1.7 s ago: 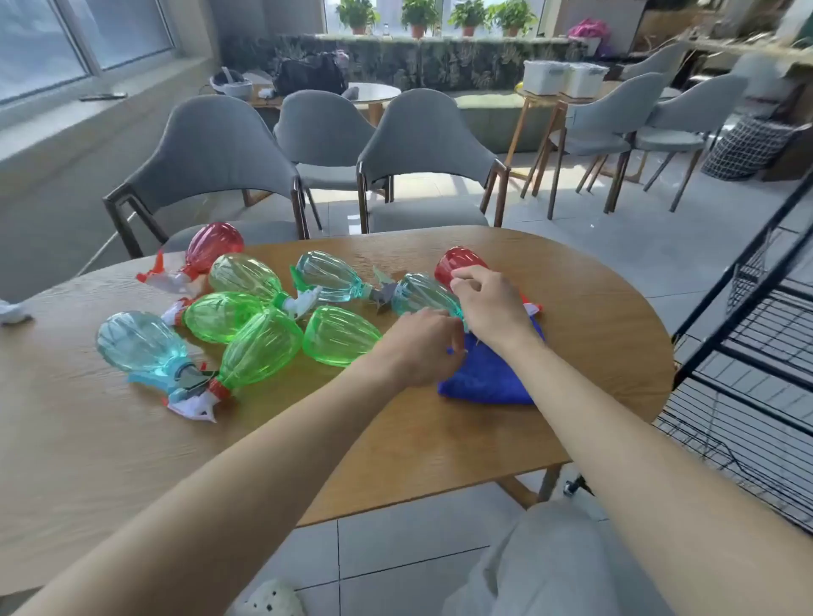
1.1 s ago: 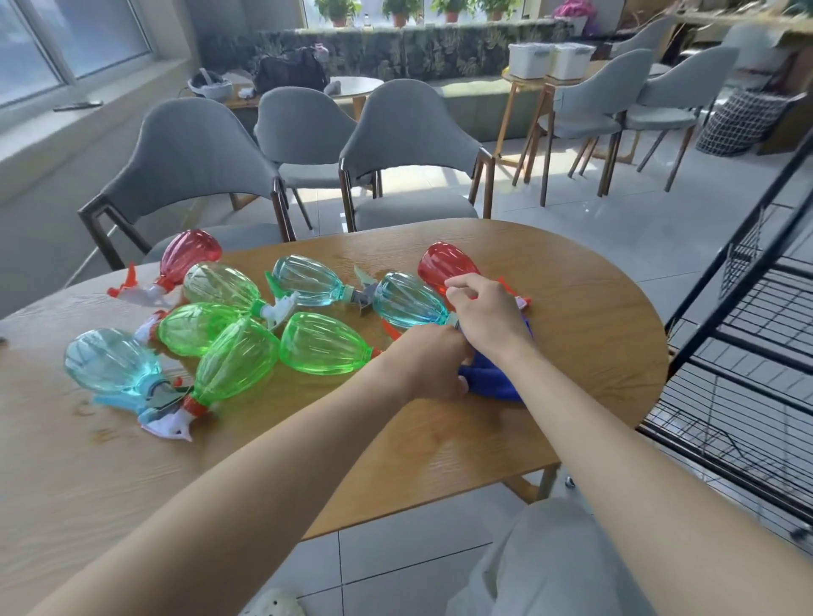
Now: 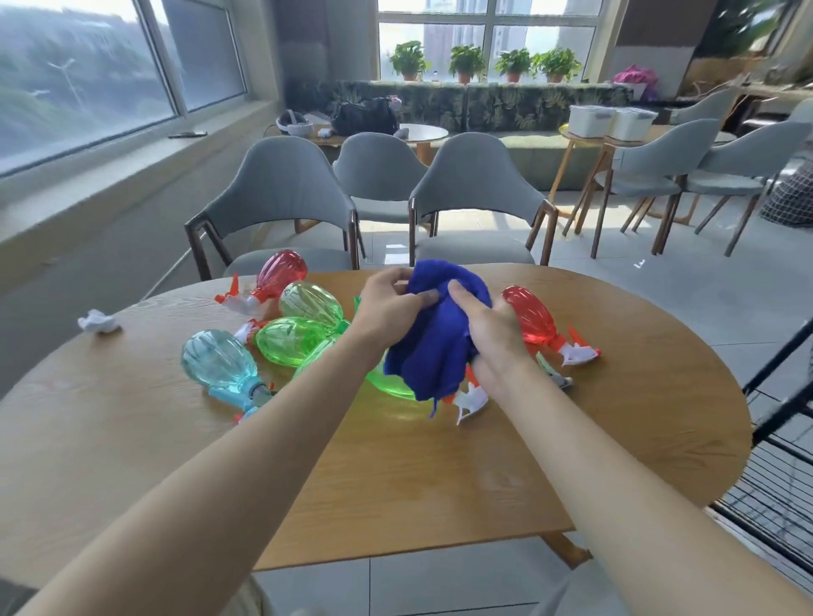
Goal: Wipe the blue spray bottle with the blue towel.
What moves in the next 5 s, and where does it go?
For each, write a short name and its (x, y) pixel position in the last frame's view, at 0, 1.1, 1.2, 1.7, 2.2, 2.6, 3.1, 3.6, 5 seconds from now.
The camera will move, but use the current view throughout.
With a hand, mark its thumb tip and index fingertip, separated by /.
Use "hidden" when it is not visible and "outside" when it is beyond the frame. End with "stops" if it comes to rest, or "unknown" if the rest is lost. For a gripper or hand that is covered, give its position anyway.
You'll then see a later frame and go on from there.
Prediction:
blue towel: (438, 333) (286, 381) (292, 379) (301, 358) (285, 350) (274, 358) (269, 359) (263, 372) (261, 375)
blue spray bottle with blue trigger: (224, 367) (220, 364) (221, 363) (243, 350) (242, 360) (257, 350) (258, 350) (252, 363) (253, 350)
left hand: (433, 296)/(431, 282) (219, 393)/(247, 375) (234, 395)/(256, 375) (250, 340)/(243, 332) (211, 304)/(218, 313) (213, 286)/(229, 298) (203, 277)/(225, 296) (179, 301)/(199, 324) (213, 293)/(232, 308)
right hand: (447, 289)/(447, 291) (300, 359)/(295, 347) (308, 357)/(303, 345) (321, 344)/(315, 333) (287, 322)/(284, 317) (268, 311)/(241, 326) (253, 323)/(242, 335) (242, 336)/(236, 321) (249, 312)/(246, 323)

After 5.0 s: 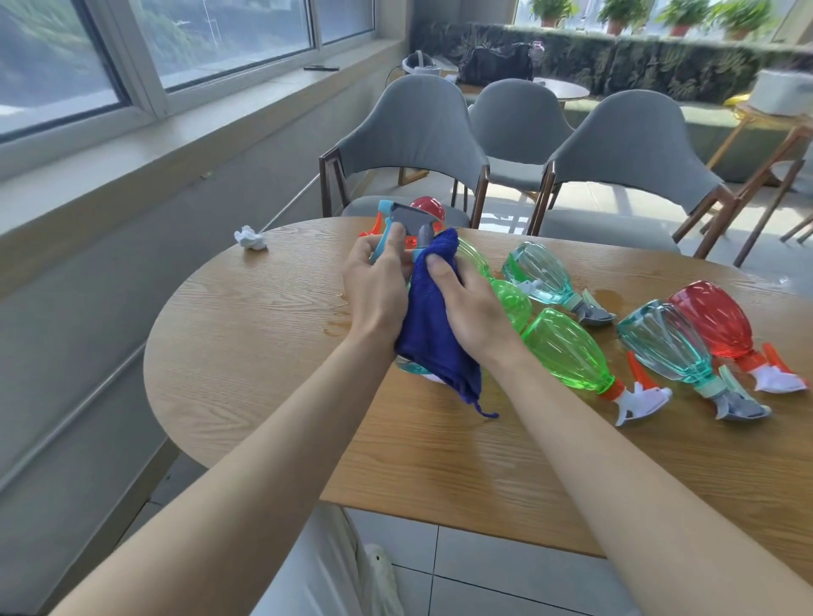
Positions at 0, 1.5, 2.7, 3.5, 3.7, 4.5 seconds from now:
blue towel: (434, 324) (427, 329) (415, 331) (431, 331) (440, 325) (432, 336)
blue spray bottle with blue trigger: (413, 295) (400, 303) (393, 307) (417, 302) (427, 303) (408, 312)
left hand: (395, 227)/(405, 246) (371, 224)/(379, 247) (372, 236)/(379, 259) (411, 236)/(408, 255) (432, 243)/(421, 265) (397, 242)/(400, 263)
right hand: (432, 254)/(421, 265) (420, 259)/(400, 292) (412, 279)/(398, 283) (434, 263)/(420, 283) (451, 254)/(431, 278) (413, 281)/(408, 287)

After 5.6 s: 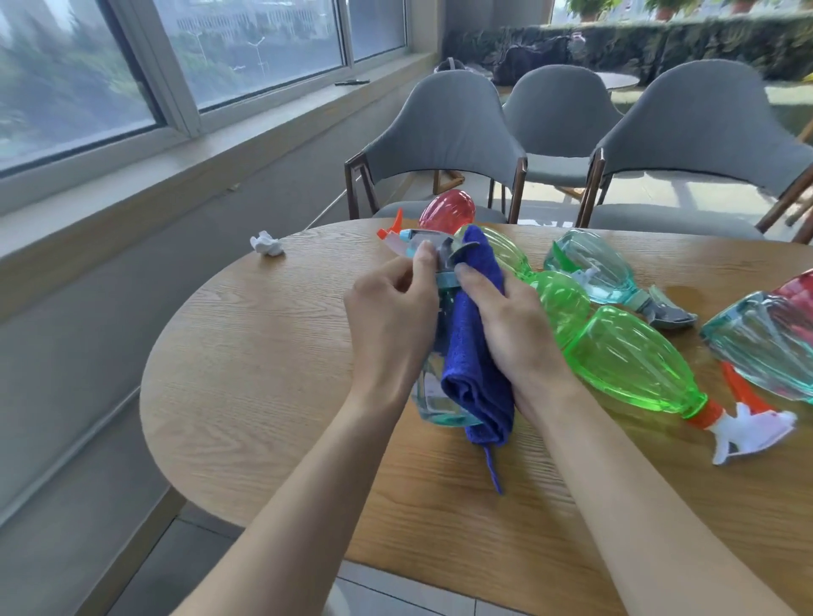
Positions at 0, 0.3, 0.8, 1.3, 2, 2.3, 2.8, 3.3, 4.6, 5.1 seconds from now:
blue towel: (474, 343) (466, 346) (458, 351) (440, 334) (470, 326) (465, 318) (478, 320) (487, 331) stops
blue spray bottle with blue trigger: (441, 343) (442, 333) (405, 329) (409, 315) (444, 319) (439, 320) (446, 315) (448, 311) (449, 306) (444, 305)
left hand: (424, 246)/(415, 307) (457, 271)/(459, 256) (417, 261)/(404, 254) (402, 246)/(415, 251) (438, 252)/(447, 251) (427, 250)/(439, 249) (434, 244)/(449, 248) (430, 243)/(447, 244) (420, 237)/(424, 233) (408, 238)/(416, 240)
right hand: (456, 267)/(443, 285) (456, 267)/(442, 262) (439, 293)/(432, 296) (424, 304)/(415, 276) (462, 270)/(438, 271) (460, 267)/(439, 284) (474, 260)/(441, 272) (483, 267)/(442, 280) (485, 269)/(444, 277) (476, 270)/(443, 273)

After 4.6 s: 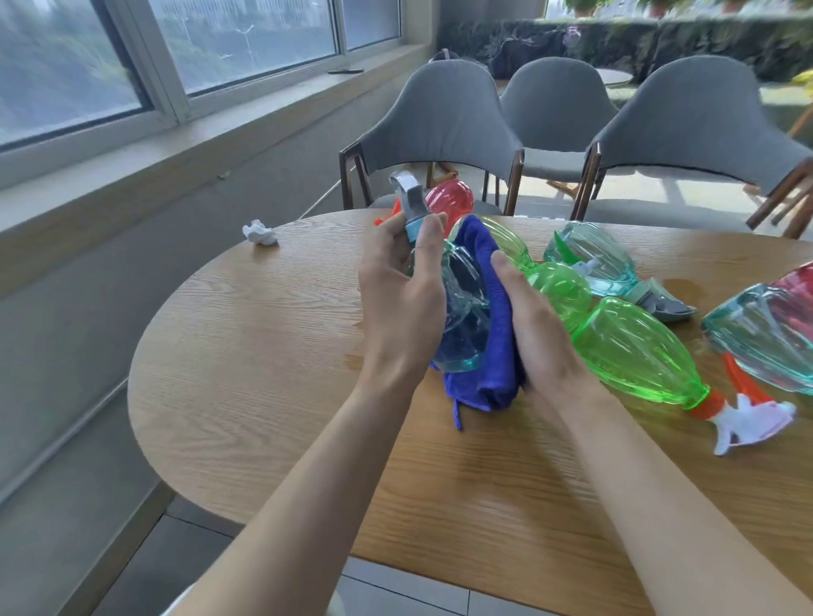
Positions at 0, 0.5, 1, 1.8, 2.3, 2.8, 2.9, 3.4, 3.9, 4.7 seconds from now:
blue towel: (494, 324) (494, 324) (477, 329) (483, 335) (491, 331) (509, 328) (498, 318) (511, 325) stops
blue spray bottle with blue trigger: (453, 295) (448, 294) (432, 284) (433, 280) (439, 287) (451, 278) (448, 281) (467, 291) (479, 303) (474, 307)
left hand: (425, 223)/(429, 219) (413, 224)/(420, 227) (380, 229)/(394, 235) (368, 252)/(390, 263) (371, 246)/(385, 254) (396, 232)/(421, 237) (402, 227)/(427, 240) (462, 230)/(470, 244) (483, 249)/(493, 249) (475, 250)/(486, 250)
right hand: (491, 256)/(448, 266) (484, 257)/(448, 260) (489, 253)/(457, 261) (499, 260)/(476, 250) (505, 248)/(458, 252) (499, 268)/(493, 236) (476, 297)/(478, 248) (505, 262)/(472, 250) (511, 261)/(481, 249) (510, 266)/(488, 245)

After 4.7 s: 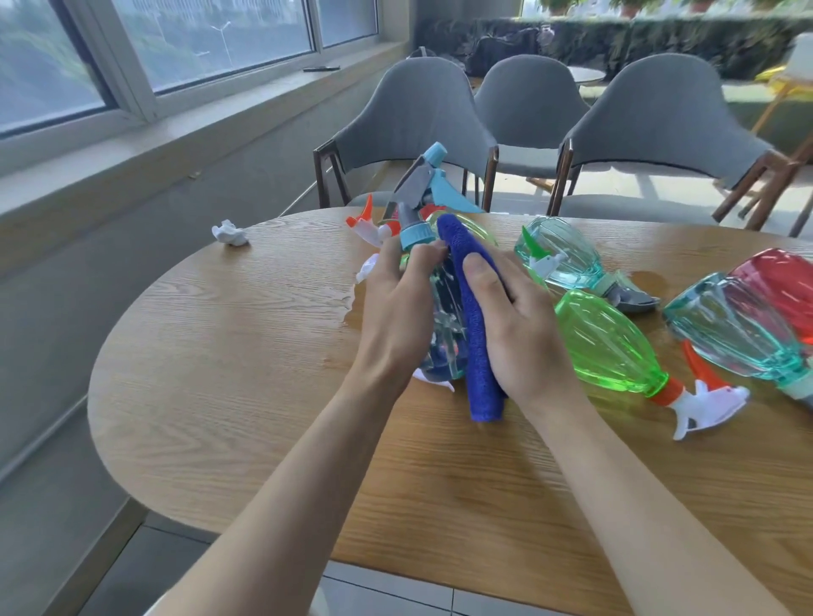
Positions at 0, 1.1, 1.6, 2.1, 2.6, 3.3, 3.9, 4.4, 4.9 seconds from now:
blue towel: (475, 320) (489, 346) (458, 321) (497, 327) (501, 329) (477, 330) (484, 321) (474, 323) (433, 325)
blue spray bottle with blue trigger: (438, 302) (436, 287) (412, 294) (452, 305) (454, 307) (433, 277) (443, 289) (436, 288) (403, 290)
left hand: (437, 246)/(449, 246) (402, 235)/(425, 235) (383, 244)/(402, 249) (446, 250)/(449, 259) (449, 254)/(453, 261) (381, 233)/(416, 268) (441, 239)/(450, 249) (434, 232)/(453, 246) (396, 242)/(415, 258)
right hand: (471, 261)/(450, 240) (480, 256)/(433, 278) (442, 272)/(429, 255) (481, 253)/(433, 275) (487, 250)/(444, 267) (490, 240)/(466, 271) (485, 249)/(442, 268) (475, 263)/(458, 235) (430, 288)/(425, 245)

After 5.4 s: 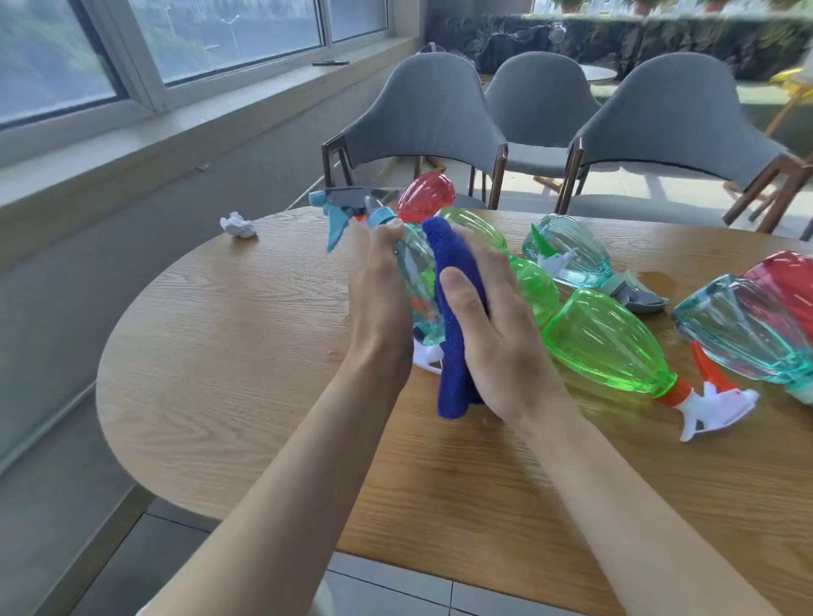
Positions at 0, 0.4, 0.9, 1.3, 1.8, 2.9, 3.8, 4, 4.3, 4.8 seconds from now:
blue towel: (455, 318) (455, 314) (454, 328) (428, 346) (449, 352) (510, 308) (514, 310) (518, 314) (502, 321) (509, 322)
blue spray bottle with blue trigger: (414, 276) (407, 269) (392, 267) (370, 256) (396, 255) (443, 323) (455, 359) (455, 344) (453, 334) (445, 319)
left hand: (403, 226)/(428, 247) (380, 238)/(421, 233) (358, 240)/(396, 246) (331, 219)/(349, 241) (372, 215)/(368, 230) (459, 267)/(474, 264) (478, 296)/(492, 309) (466, 278)/(479, 291) (458, 267)/(466, 275) (448, 258)/(446, 233)
right hand: (449, 270)/(446, 231) (457, 268)/(459, 221) (446, 276)/(457, 279) (433, 300)/(419, 313) (464, 278)/(483, 339) (549, 247)/(524, 250) (521, 259)/(499, 255) (546, 260)/(509, 259) (497, 263)/(466, 292) (522, 257)/(501, 272)

